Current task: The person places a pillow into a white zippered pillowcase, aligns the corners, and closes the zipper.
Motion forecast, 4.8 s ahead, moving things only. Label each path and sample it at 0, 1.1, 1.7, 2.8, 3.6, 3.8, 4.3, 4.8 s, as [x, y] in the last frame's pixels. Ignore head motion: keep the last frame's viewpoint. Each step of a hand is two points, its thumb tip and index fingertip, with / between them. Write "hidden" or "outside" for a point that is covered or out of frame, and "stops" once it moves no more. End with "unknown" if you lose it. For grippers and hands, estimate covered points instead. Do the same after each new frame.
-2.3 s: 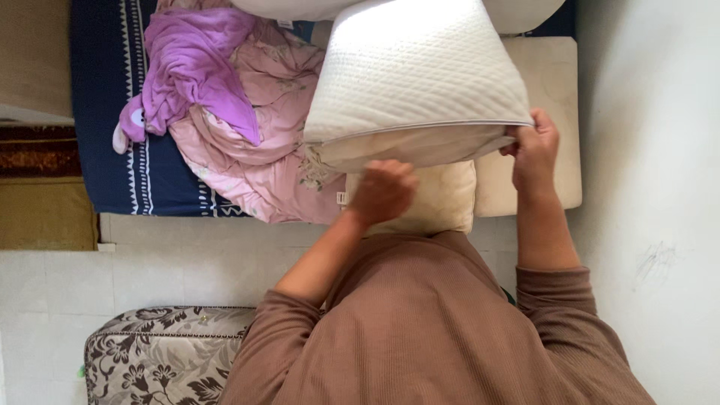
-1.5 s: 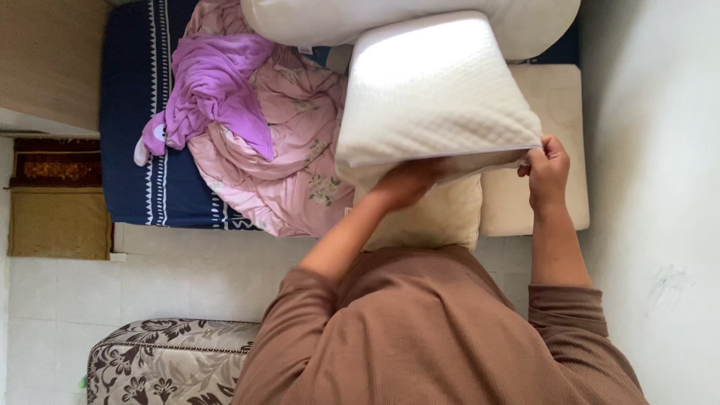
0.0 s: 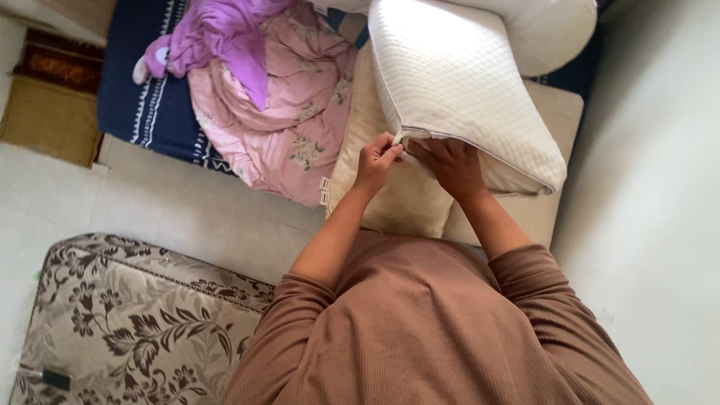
pillow in white quilted zippered case: [459, 92] [454, 94] [466, 101] [427, 156] [430, 136] [431, 128] [439, 138] [425, 138]
left hand: [401, 145]/[401, 152] [382, 137]/[387, 125] [379, 155]/[380, 153] [350, 204]/[347, 197] [353, 187]/[346, 179] [400, 198]/[394, 168] [377, 197]/[352, 174] [371, 185]/[354, 170]
right hand: [428, 156]/[413, 142] [422, 158]/[405, 150] [421, 146]/[419, 126] [464, 241]/[465, 237] [483, 214]/[490, 214] [425, 195]/[441, 176] [492, 174]/[498, 181] [492, 229]/[490, 235]

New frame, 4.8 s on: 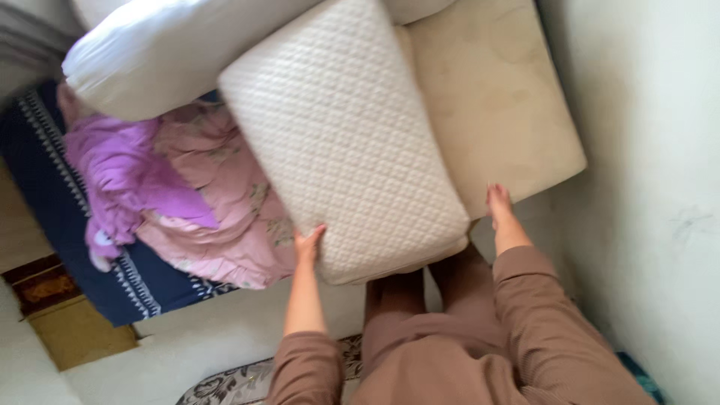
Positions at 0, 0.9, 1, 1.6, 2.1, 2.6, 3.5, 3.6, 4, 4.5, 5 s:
pillow in white quilted zippered case: [343, 141] [355, 139] [353, 143] [492, 249] [621, 325] [586, 108] [532, 72] stops
smooth cream foam pillow: [495, 101] [546, 125] [569, 154] outside outside outside outside [702, 387] [381, 154] [338, 112] [341, 80]
left hand: [326, 224]/[303, 213] [302, 194]/[302, 187] [294, 191]/[297, 178] [437, 246]/[435, 220] [545, 248]/[543, 238] [507, 169]/[469, 164] [528, 292]/[492, 251] [506, 269]/[474, 214] [316, 188]/[274, 141] [347, 234]/[341, 196] [401, 236]/[398, 199]
right hand: [489, 178]/[493, 180] [540, 186]/[531, 183] [559, 200]/[550, 193] outside outside outside/[667, 394] outside outside [387, 263]/[393, 256] [400, 256]/[407, 237] [498, 334]/[506, 329]

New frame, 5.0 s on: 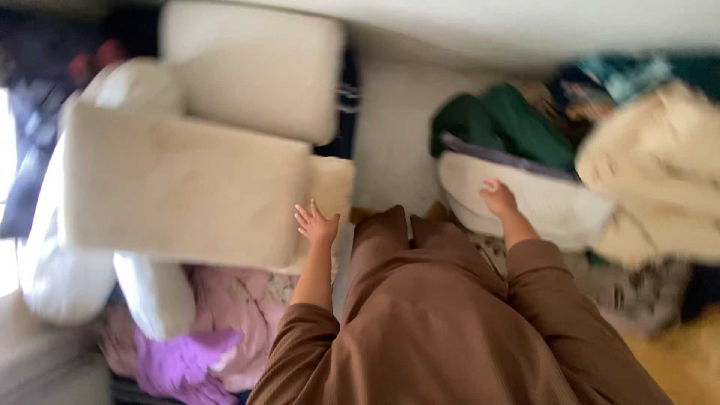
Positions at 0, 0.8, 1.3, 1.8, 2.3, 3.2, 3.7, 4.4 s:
white quilted pillowcase: [523, 205] [523, 205] [501, 176] [395, 224] [357, 278] [174, 220] [169, 159] [196, 155]
left hand: [339, 214]/[310, 198] [367, 230]/[352, 206] [380, 233]/[370, 208] [384, 261]/[388, 247] [341, 352]/[340, 333] outside [277, 235]/[260, 236] [286, 183]/[280, 178]
right hand: [473, 187]/[481, 177] [558, 172]/[573, 168] [504, 171]/[506, 171] [408, 256]/[401, 236] [383, 223]/[384, 219] [66, 33]/outside [252, 112]/[239, 94] [263, 151]/[270, 160]

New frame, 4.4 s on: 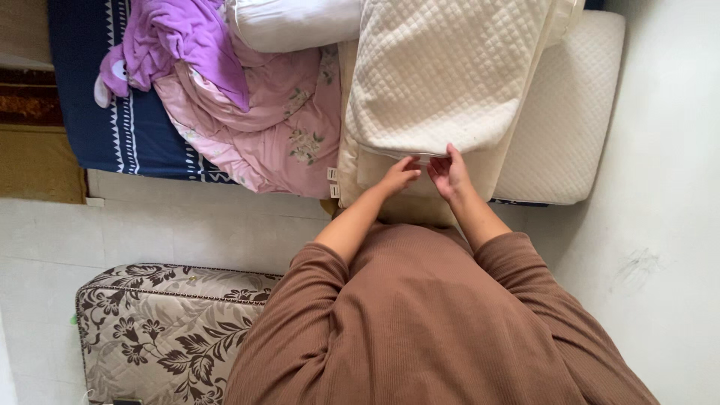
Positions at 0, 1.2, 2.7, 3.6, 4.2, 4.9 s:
smooth cream foam pillow: [450, 169] [452, 162] [692, 211] [497, 239] [581, 308] [605, 287]
white quilted pillowcase: [441, 73] [429, 47] [496, 93] [496, 93] [461, 131] [490, 80]
left hand: [422, 169]/[422, 156] [350, 140]/[340, 122] [523, 95]/[524, 55] [496, 178]/[490, 168] [395, 202]/[405, 192] [480, 52]/[470, 45]
right hand: [451, 143]/[441, 148] [487, 117]/[522, 102] [669, 291]/[678, 284] [486, 223]/[517, 202] [603, 349]/[622, 352] outside

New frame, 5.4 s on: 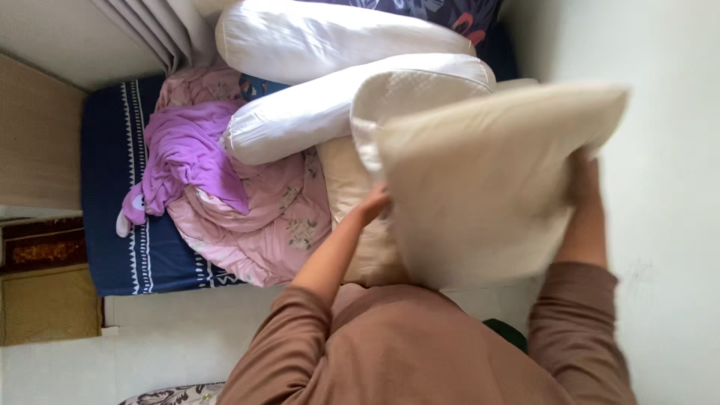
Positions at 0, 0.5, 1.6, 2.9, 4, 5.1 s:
smooth cream foam pillow: [489, 180] [439, 193] [431, 189] [438, 299] [460, 266] [419, 222]
white quilted pillowcase: [405, 99] [408, 107] [408, 97] [416, 146] [416, 147] [423, 135]
left hand: [394, 196]/[402, 189] [374, 239]/[372, 214] [413, 204]/[393, 198] [435, 188]/[432, 182] [395, 219]/[401, 212] [389, 196]/[393, 191]
right hand: [580, 141]/[600, 137] [496, 159]/[533, 127] [404, 218]/[423, 172] [440, 296]/[436, 276] [455, 231]/[458, 235] [437, 170]/[448, 162]

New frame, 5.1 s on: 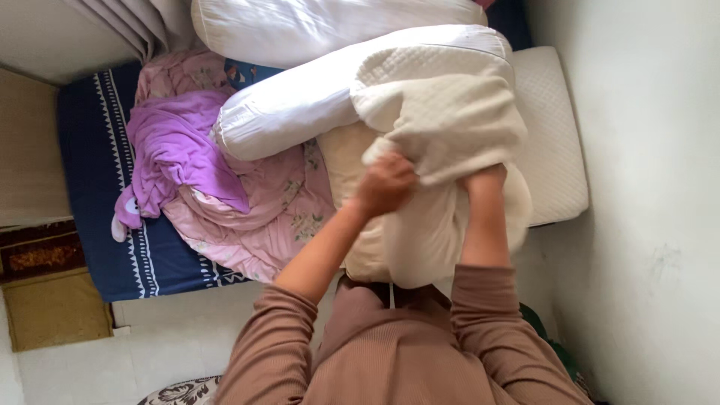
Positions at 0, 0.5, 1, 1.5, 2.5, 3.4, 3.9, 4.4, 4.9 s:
smooth cream foam pillow: [439, 208] [418, 208] [413, 204] [419, 206] [421, 212] [413, 206] [410, 211] [401, 218] [401, 217]
white quilted pillowcase: [441, 113] [415, 100] [410, 99] [410, 108] [414, 121] [405, 115] [403, 117] [393, 119] [400, 115]
left hand: [407, 189]/[412, 184] [385, 188]/[379, 174] [362, 170]/[356, 165] [356, 181]/[360, 164] [373, 198]/[372, 193] [371, 192]/[358, 172] [370, 191]/[363, 180] [352, 209]/[360, 208] [347, 204]/[352, 201]
right hand: [457, 150]/[469, 139] [431, 173]/[445, 153] [421, 156]/[420, 148] [469, 153]/[464, 143] [454, 169]/[451, 158] [448, 176]/[448, 144] [434, 170]/[432, 152] [420, 170]/[419, 154] [432, 175]/[436, 162]

